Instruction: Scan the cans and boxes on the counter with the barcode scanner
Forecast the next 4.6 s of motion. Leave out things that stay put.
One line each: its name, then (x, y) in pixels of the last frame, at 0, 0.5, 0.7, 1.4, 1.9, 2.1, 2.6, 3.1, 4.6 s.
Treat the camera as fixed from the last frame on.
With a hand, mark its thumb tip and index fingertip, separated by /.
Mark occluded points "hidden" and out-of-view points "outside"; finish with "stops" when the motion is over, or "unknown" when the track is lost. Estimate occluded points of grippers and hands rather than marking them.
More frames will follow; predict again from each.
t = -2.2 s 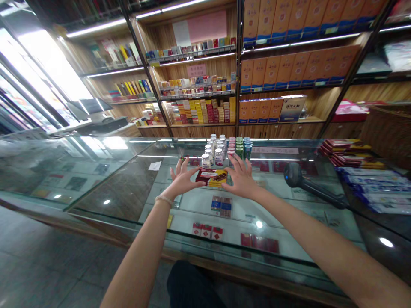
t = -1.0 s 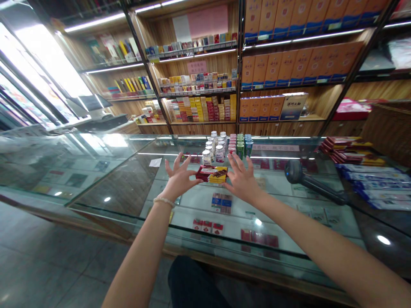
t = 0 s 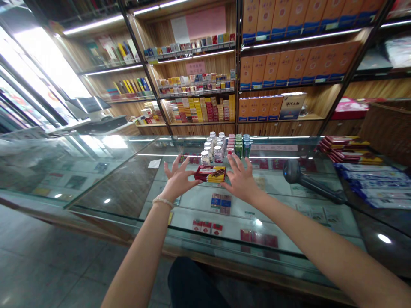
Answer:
left hand: (201, 180)/(197, 177) (202, 182)/(193, 157) (202, 182)/(194, 157) (222, 175)/(216, 149) (262, 171)/(257, 146) (273, 171)/(269, 146) (279, 172)/(274, 150) (279, 172)/(274, 152) (346, 158)/(341, 141)
right hand: (221, 183)/(227, 174) (219, 185)/(224, 161) (219, 185)/(223, 160) (244, 175)/(245, 152) (284, 171)/(285, 149) (297, 172)/(298, 150) (311, 174)/(311, 154) (327, 170)/(327, 150) (375, 157)/(376, 143)

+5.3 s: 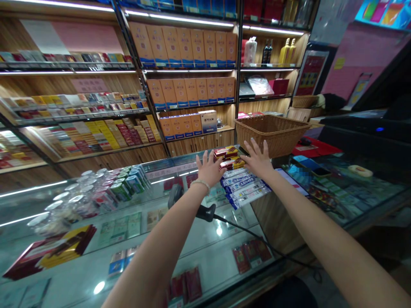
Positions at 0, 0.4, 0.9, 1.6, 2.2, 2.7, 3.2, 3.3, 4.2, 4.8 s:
red and yellow chocolate box: (232, 163) (232, 163) (232, 163) (230, 165) (230, 164) (231, 164) (227, 161) (224, 161) (167, 185) (159, 199)
left hand: (226, 168)/(222, 159) (226, 168)/(222, 161) (225, 170)/(221, 164) (225, 176)/(219, 163) (224, 175)/(219, 162) (222, 176)/(219, 159) (215, 173)/(214, 157) (211, 172)/(210, 156) (146, 202)/(142, 179) (140, 221)/(133, 197)
right hand: (246, 165)/(241, 157) (244, 163)/(239, 159) (242, 165)/(240, 163) (242, 168)/(240, 161) (243, 169)/(239, 161) (242, 170)/(240, 157) (239, 169)/(236, 157) (235, 168)/(233, 155) (181, 193)/(179, 172) (175, 207)/(170, 184)

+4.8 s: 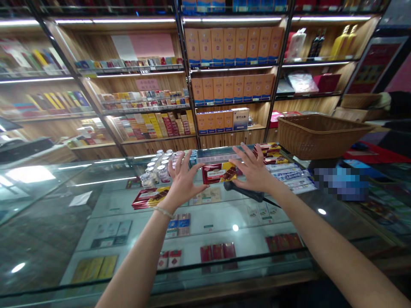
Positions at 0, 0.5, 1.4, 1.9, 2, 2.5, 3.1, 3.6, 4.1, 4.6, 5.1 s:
red and yellow chocolate box: (219, 172) (219, 172) (220, 172) (221, 174) (221, 174) (216, 173) (208, 171) (207, 170) (205, 168) stops
dark gray handheld barcode scanner: (239, 188) (239, 188) (239, 188) (239, 188) (239, 188) (239, 188) (239, 188) (237, 182) (238, 172) (224, 181) (223, 183)
left hand: (207, 185)/(204, 166) (208, 186)/(203, 168) (206, 178)/(202, 177) (207, 178)/(205, 181) (206, 178)/(206, 179) (202, 175)/(200, 177) (196, 175)/(196, 176) (195, 174)/(194, 176) stops
right hand: (233, 179)/(230, 162) (235, 172)/(233, 167) (233, 170)/(234, 172) (233, 170)/(235, 173) (233, 170)/(236, 172) (230, 175)/(232, 163) (228, 193)/(235, 172) (237, 191)/(238, 184) (237, 182)/(239, 174) (225, 195)/(223, 187) (224, 198)/(223, 189)

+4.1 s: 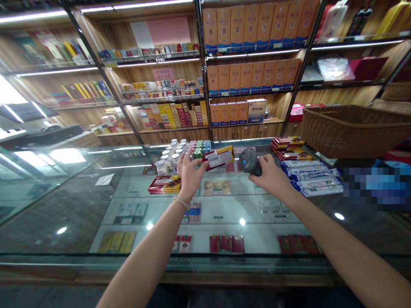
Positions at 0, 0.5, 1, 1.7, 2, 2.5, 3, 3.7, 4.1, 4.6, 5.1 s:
dark gray handheld barcode scanner: (253, 164) (238, 173) (237, 175) (238, 175) (238, 175) (246, 170) (251, 169) (251, 175) (251, 175) (257, 185) (257, 185)
right hand: (251, 175)/(254, 167) (239, 187)/(236, 178) (238, 190)/(237, 180) (239, 190)/(237, 179) (239, 190)/(238, 177) (247, 182)/(247, 172) (253, 178)/(254, 169) (251, 183)/(253, 175) (252, 184)/(251, 176) (246, 182)/(253, 170) (253, 164)/(253, 162)

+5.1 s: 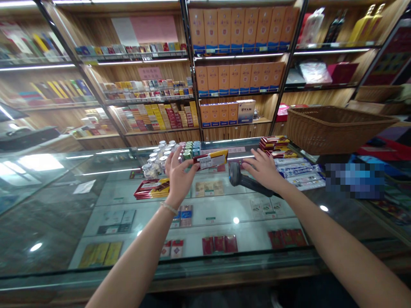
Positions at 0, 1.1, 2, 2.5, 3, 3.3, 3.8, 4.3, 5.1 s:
red and yellow chocolate box: (211, 160) (224, 175) (225, 171) (210, 171) (156, 181) (119, 186) (124, 197) (133, 195) (131, 194)
left hand: (196, 164)/(197, 164) (205, 175)/(207, 172) (210, 183)/(207, 161) (197, 183)/(194, 158) (160, 190)/(156, 164) (135, 190)/(133, 166) (136, 201)/(137, 182) (140, 201)/(142, 184) (140, 198)/(138, 188)
right hand: (243, 164)/(243, 163) (234, 186)/(234, 169) (236, 180)/(239, 161) (224, 179)/(227, 159) (185, 186)/(192, 164) (157, 186)/(168, 165) (153, 197)/(166, 178) (158, 197)/(169, 182) (160, 199)/(173, 182)

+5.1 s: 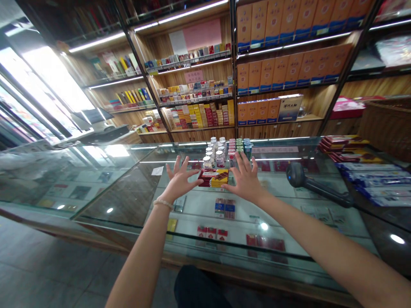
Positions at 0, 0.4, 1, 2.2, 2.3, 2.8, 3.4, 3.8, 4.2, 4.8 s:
red and yellow chocolate box: (213, 175) (213, 176) (214, 176) (231, 167) stops
left hand: (202, 181)/(199, 173) (202, 181)/(198, 179) (202, 181)/(199, 179) (208, 181)/(200, 159) (210, 179)/(203, 157) (239, 168)/(234, 149) (274, 164)/(270, 145) (274, 169)/(269, 150) (272, 173)/(270, 155) (271, 168)/(267, 153)
right hand: (221, 184)/(229, 171) (222, 186)/(228, 177) (224, 184)/(228, 177) (223, 187)/(223, 162) (228, 184)/(228, 160) (260, 175)/(261, 152) (297, 168)/(300, 144) (300, 172)/(304, 148) (301, 173)/(303, 152) (317, 155)/(317, 139)

